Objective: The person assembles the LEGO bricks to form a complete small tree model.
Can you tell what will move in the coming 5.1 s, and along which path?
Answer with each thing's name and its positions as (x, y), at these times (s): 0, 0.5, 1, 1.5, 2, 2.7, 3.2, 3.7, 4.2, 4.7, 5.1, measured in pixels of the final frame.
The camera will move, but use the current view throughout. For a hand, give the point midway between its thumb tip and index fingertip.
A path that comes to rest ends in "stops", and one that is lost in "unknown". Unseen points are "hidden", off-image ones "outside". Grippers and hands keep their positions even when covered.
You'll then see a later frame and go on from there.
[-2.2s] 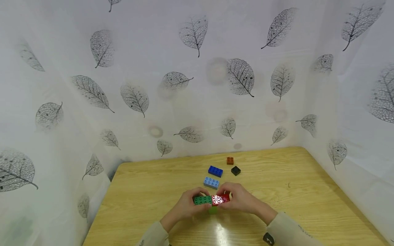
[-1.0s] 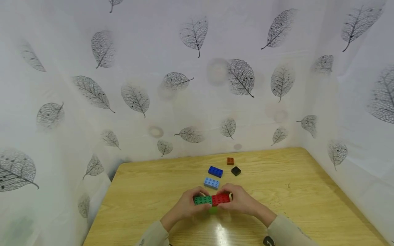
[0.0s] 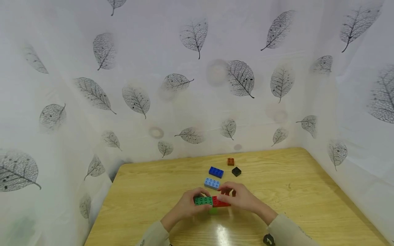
light blue LEGO brick: (212, 183) (212, 183) (212, 183) (212, 183) (212, 183) (214, 181) (212, 184) (213, 191) (211, 198) stops
right hand: (218, 194) (222, 182) (219, 183) (217, 186) (218, 187) (220, 183) (219, 186) (219, 193) (217, 199) stops

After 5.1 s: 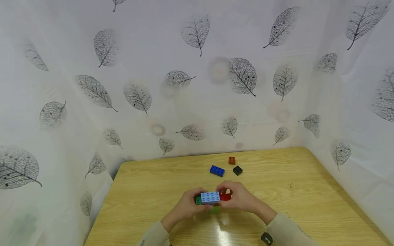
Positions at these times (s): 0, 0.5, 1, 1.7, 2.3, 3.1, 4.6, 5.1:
right hand: (217, 199) (216, 199) (215, 199) (216, 199) (216, 199) (220, 184) (237, 171) (237, 171)

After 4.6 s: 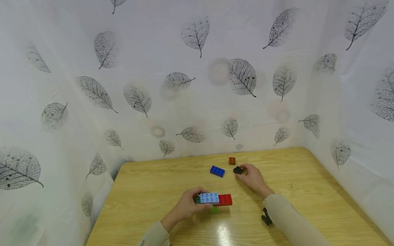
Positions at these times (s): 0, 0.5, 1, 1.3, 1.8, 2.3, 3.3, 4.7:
black square LEGO brick: (238, 170) (236, 171) (225, 179) (223, 184) (224, 192) (223, 196) stops
left hand: (211, 200) (211, 200) (211, 199) (212, 199) (212, 199) (212, 199) (211, 200) (206, 180)
right hand: (238, 172) (237, 172) (225, 180) (223, 186) (223, 195) (222, 199) stops

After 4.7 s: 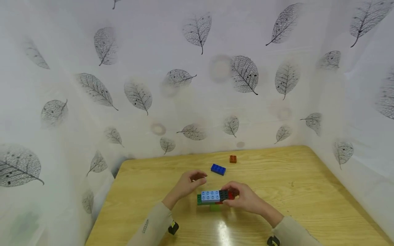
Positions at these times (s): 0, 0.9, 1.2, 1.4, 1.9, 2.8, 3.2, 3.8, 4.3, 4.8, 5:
dark blue LEGO brick: (218, 169) (218, 169) (218, 169) (218, 170) (217, 171) (213, 174) (214, 179) (213, 188) (214, 192) stops
left hand: (207, 179) (214, 168) (215, 169) (216, 170) (215, 173) (209, 177) (209, 182) (209, 189) (210, 194) stops

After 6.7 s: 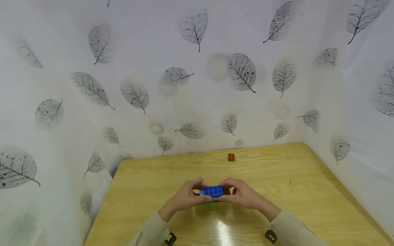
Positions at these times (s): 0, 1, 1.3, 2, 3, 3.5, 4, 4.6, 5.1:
red LEGO brick: (228, 193) (228, 197) (227, 197) (228, 197) (228, 196) (228, 196) (228, 197) (227, 198) (225, 201)
orange-brown square LEGO brick: (231, 157) (231, 157) (231, 157) (231, 157) (231, 158) (225, 161) (217, 169) (215, 182) (213, 188)
right hand: (219, 194) (223, 178) (230, 165) (233, 157) (232, 158) (225, 162) (217, 171) (215, 184) (213, 190)

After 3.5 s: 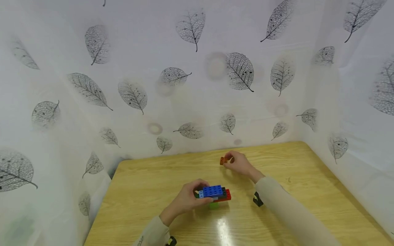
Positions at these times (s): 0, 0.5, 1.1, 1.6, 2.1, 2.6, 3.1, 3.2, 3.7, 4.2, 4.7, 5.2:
red LEGO brick: (227, 196) (227, 197) (227, 198) (224, 200) (224, 201) (222, 201) (224, 200) (224, 200) (223, 200) (222, 187) (222, 182) (222, 177)
dark green LEGO brick: (198, 195) (197, 196) (197, 195) (197, 195) (197, 195) (197, 195) (197, 195) (197, 196) (197, 196) (205, 192) (205, 185) (206, 178)
lime green LEGO trunk: (213, 206) (213, 206) (213, 206) (212, 206) (212, 206) (213, 206) (212, 206) (213, 206) (212, 205) (213, 200) (214, 195) (215, 189)
light blue LEGO brick: (203, 194) (202, 194) (202, 194) (201, 194) (201, 194) (201, 194) (201, 194) (201, 194) (201, 194) (208, 185) (210, 179) (210, 173)
black square LEGO brick: (223, 192) (224, 193) (224, 195) (224, 189) (224, 190) (224, 189) (223, 189) (224, 189) (223, 189) (221, 182) (221, 177) (221, 172)
dark blue LEGO brick: (212, 191) (212, 192) (212, 192) (206, 191) (206, 192) (206, 192) (206, 192) (206, 191) (206, 192) (210, 180) (211, 173) (213, 168)
orange-brown square LEGO brick: (223, 161) (216, 169) (214, 182) (212, 188) (212, 188) (212, 188) (212, 188) (212, 188) (212, 188) (209, 174) (211, 167) (213, 163)
left hand: (212, 194) (211, 194) (209, 194) (209, 193) (209, 194) (209, 194) (209, 193) (209, 193) (209, 193) (207, 180) (208, 173) (210, 171)
right hand: (224, 162) (216, 171) (214, 184) (212, 190) (213, 190) (213, 191) (213, 190) (213, 191) (213, 190) (220, 182) (219, 177) (220, 173)

